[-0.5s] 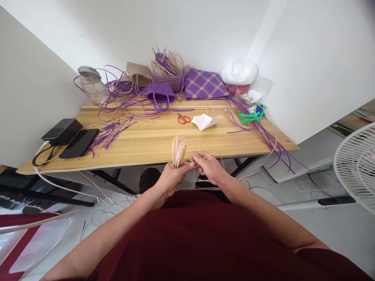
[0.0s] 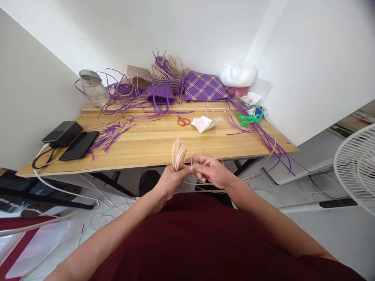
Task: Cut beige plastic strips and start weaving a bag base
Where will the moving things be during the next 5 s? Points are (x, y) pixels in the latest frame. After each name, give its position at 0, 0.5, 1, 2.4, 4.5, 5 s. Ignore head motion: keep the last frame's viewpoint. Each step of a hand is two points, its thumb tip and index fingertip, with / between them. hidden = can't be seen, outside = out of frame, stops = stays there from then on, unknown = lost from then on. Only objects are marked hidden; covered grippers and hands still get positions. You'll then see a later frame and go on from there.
bundle of folded beige plastic strips: (178, 160) (180, 163) (185, 169) (174, 157) (163, 139) (45, 160)
long loose beige plastic strands: (195, 166) (200, 173) (199, 181) (197, 168) (203, 188) (184, 181)
left hand: (195, 166)/(191, 173) (196, 171)/(193, 176) (201, 179)/(195, 185) (188, 163)/(189, 163) (181, 147)/(182, 147) (80, 154)/(81, 154)
right hand: (194, 166)/(187, 161) (200, 158)/(196, 168) (190, 170)/(190, 172) (192, 170)/(192, 175) (188, 171)/(188, 141) (272, 198)/(282, 204)

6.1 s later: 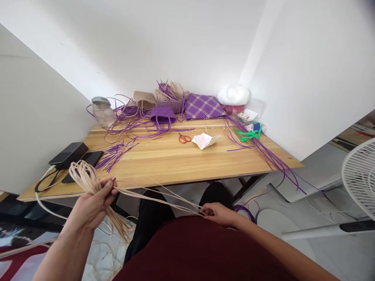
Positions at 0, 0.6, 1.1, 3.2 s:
bundle of folded beige plastic strips: (95, 187) (70, 175) (115, 147) (164, 161)
long loose beige plastic strands: (167, 201) (193, 181) (173, 128) (158, 132)
left hand: (118, 182)/(114, 180) (95, 161)/(91, 163) (129, 125)/(128, 123) (178, 134)/(177, 134)
right hand: (203, 219)/(202, 218) (256, 190)/(255, 197) (196, 127)/(197, 131) (219, 153)/(213, 143)

